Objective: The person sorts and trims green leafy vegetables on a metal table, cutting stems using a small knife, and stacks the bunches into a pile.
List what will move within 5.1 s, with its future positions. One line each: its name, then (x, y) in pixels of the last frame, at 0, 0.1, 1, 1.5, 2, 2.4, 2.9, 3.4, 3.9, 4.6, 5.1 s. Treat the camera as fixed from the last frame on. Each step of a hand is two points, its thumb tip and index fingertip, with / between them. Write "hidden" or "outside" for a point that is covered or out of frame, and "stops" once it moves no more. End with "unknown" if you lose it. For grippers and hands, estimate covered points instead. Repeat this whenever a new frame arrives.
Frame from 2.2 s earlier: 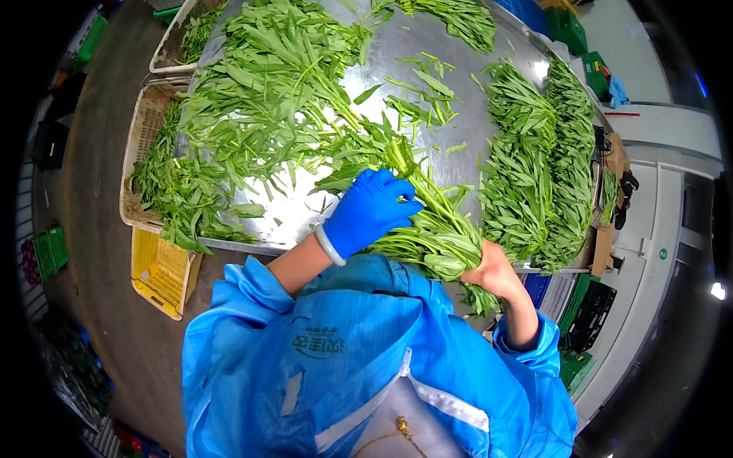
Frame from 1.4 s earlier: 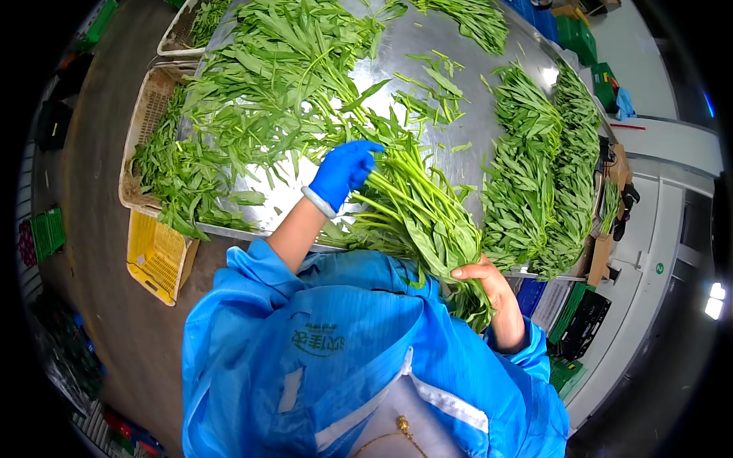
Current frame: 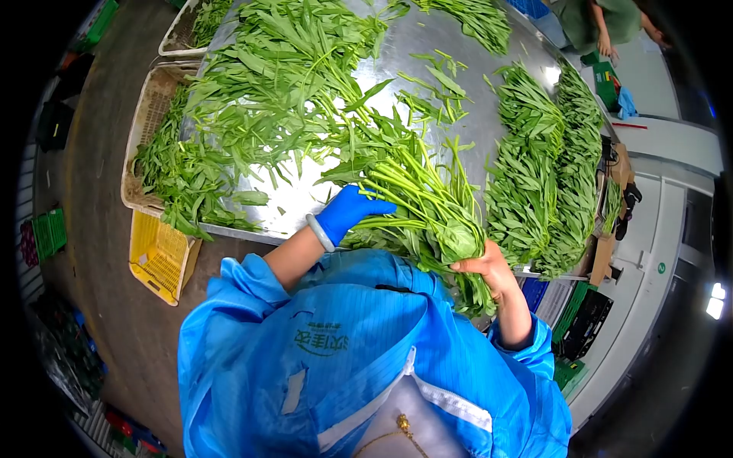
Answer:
large bunch of leafy greens: (435, 220) (436, 223) (445, 224) (443, 203) (380, 176) (365, 197) (368, 207) (360, 203) (377, 197) (350, 239) (501, 203)
left hand: (390, 208)/(396, 194) (387, 213)/(393, 197) (338, 132)/(344, 125) (395, 198)/(411, 188) (381, 157)/(396, 121) (345, 154)/(362, 131) (366, 170)/(373, 155) (353, 164)/(376, 143) (389, 171)/(412, 141) (391, 243)/(395, 214) (394, 202)/(398, 210)
right hand: (454, 269)/(451, 236) (454, 271)/(450, 240) (465, 273)/(458, 244) (450, 259)/(449, 220) (404, 239)/(409, 191) (432, 217)/(429, 193) (396, 171)/(391, 178) (426, 169)/(418, 160) (418, 202)/(424, 191) (423, 230)/(425, 217) (493, 270)/(488, 260)

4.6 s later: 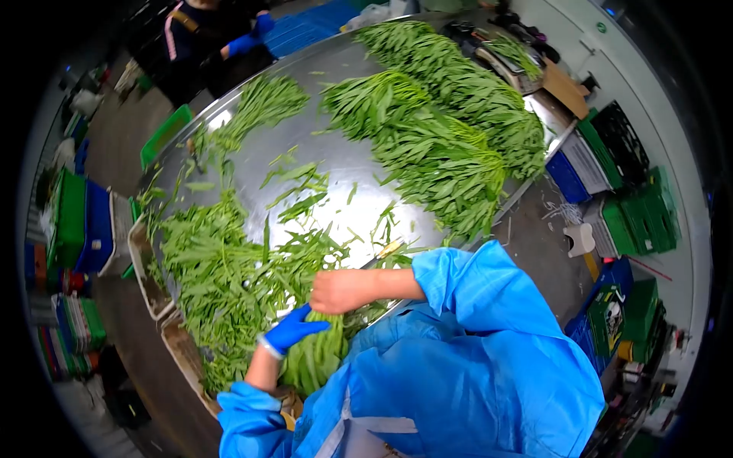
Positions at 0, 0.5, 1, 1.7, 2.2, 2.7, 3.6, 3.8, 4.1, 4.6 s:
large bunch of leafy greens: (315, 343) (351, 226) (360, 263) (412, 212) (425, 188) (445, 190) (432, 150) stops
left hand: (327, 328)/(323, 305) (317, 299)/(332, 296) (339, 246)/(361, 235) (351, 171)/(370, 160) (404, 155)/(396, 148) (363, 182)/(360, 177) (373, 249)/(365, 241) (371, 246)/(364, 236) (358, 266)/(351, 258) (363, 284)/(356, 275)
right hand: (330, 304)/(323, 297) (385, 285)/(379, 281) (449, 255)/(432, 238) (479, 188)/(471, 171) (477, 180)/(468, 160) (487, 163)/(478, 146) (490, 145)/(482, 129) (488, 152)/(479, 149) (478, 148)/(477, 143) (476, 145)/(475, 143)

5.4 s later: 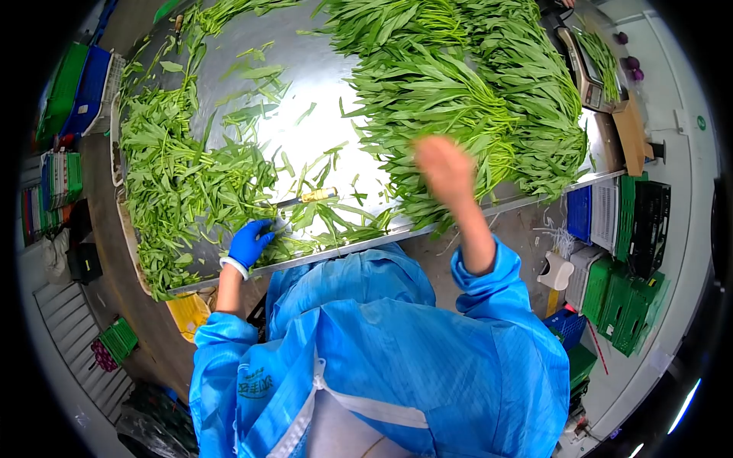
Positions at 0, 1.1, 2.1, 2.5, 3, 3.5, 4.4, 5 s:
small knife with yellowish handle: (305, 198) (305, 198) (308, 198) (337, 188) (274, 194) (231, 169) stops
small bunch of leafy greens: hidden hidden hidden hidden (180, 172) (175, 167) (155, 231) (163, 191)
heap of loose leaf and stem scraps: (235, 183) (235, 183) (244, 192) (233, 206) (136, 228) (170, 243) stops
left hand: (270, 235)/(268, 222) (274, 230)/(274, 217) (232, 140)/(213, 128) (301, 238)/(304, 206) (146, 249)/(142, 241) (169, 188)/(161, 174) (146, 213)/(146, 196) (165, 173)/(166, 161)
right hand: (418, 160)/(422, 141) (484, 108)/(485, 109) (332, 205)/(327, 196) (330, 207)/(335, 211) (277, 207)/(288, 207) (182, 166)/(187, 146) (157, 214)/(150, 199) (185, 210)/(181, 201)

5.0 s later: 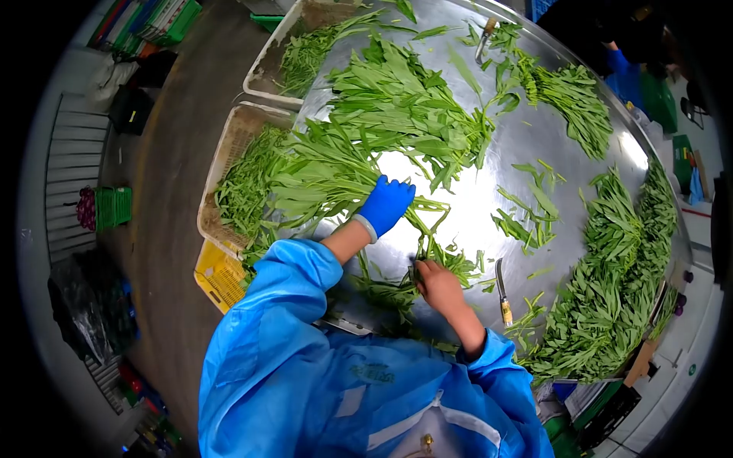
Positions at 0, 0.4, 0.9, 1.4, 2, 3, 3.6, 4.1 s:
small knife with yellowish handle: (503, 297) (503, 297) (507, 288) (509, 299) (532, 335) (526, 336) (498, 351) (505, 340)
small bunch of leafy greens: (341, 181) (327, 173) (364, 240) (403, 304) (436, 332) (450, 332) (435, 324) (413, 305)
left hand: (400, 199)/(411, 187) (386, 196)/(395, 175) (411, 191)/(425, 190) (458, 309)/(464, 306) (489, 350)/(494, 338) (493, 366)/(498, 350) (482, 354)/(480, 353) (468, 317)/(471, 313)
right hand: (418, 281)/(418, 266) (430, 285)/(429, 273) (502, 308)/(516, 293) (482, 317)/(491, 287) (502, 353)/(500, 345) (507, 346)/(508, 330) (506, 359)/(510, 356) (505, 354)/(511, 343)

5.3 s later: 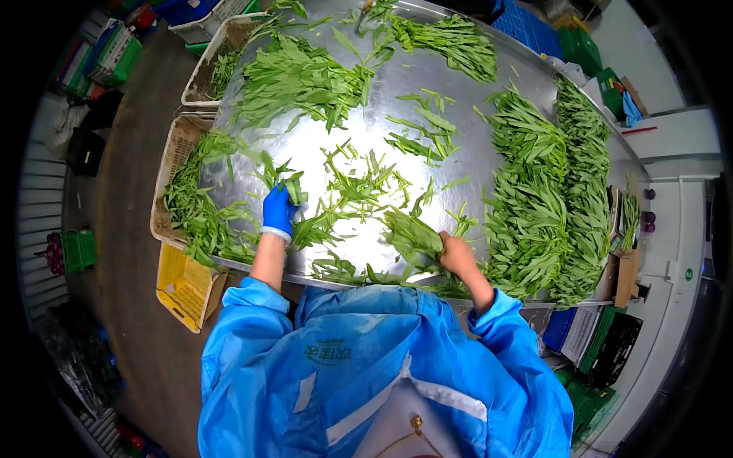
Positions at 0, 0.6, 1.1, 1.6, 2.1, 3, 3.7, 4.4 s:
small bunch of leafy greens: (417, 238) (410, 229) (408, 234) (429, 252) (432, 244) (435, 240) (445, 243) (461, 244)
left hand: (290, 184)/(297, 181) (307, 187)/(318, 183) (303, 169)/(307, 157) (307, 165)/(312, 158) (328, 166)/(330, 161) (374, 207)/(378, 209) (314, 176)/(323, 181) (352, 208)/(358, 203)
right hand: (440, 254)/(438, 236) (450, 261)/(442, 232) (450, 272)/(441, 241) (445, 282)/(439, 254) (441, 280)/(438, 251) (437, 270)/(438, 242) (452, 276)/(449, 250) (467, 263)/(461, 244)

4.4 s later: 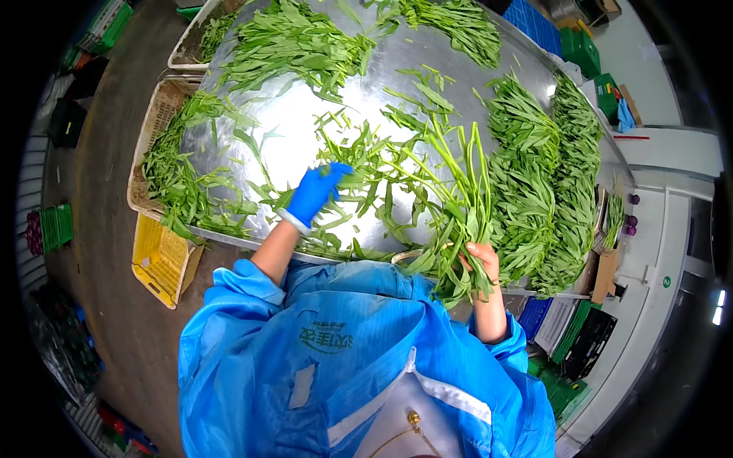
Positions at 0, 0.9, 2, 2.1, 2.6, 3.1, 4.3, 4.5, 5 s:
small bunch of leafy greens: (460, 223) (424, 221) (441, 211) (450, 208) (381, 187) (382, 199) (372, 212) (372, 239) (448, 229)
left hand: (347, 178)/(353, 173) (391, 199)/(392, 188) (363, 169)/(365, 167) (354, 177)/(362, 181) (388, 179)/(394, 150) (395, 198)/(402, 172) (389, 206)/(399, 195) (402, 238)/(410, 230) (361, 192)/(373, 197)
right hand: (466, 243)/(460, 224) (429, 253)/(430, 222) (438, 237)/(440, 206) (441, 235)/(444, 203) (392, 238)/(410, 198) (402, 197)/(411, 198) (456, 194)/(451, 169) (429, 218)/(410, 205) (473, 235)/(471, 224)

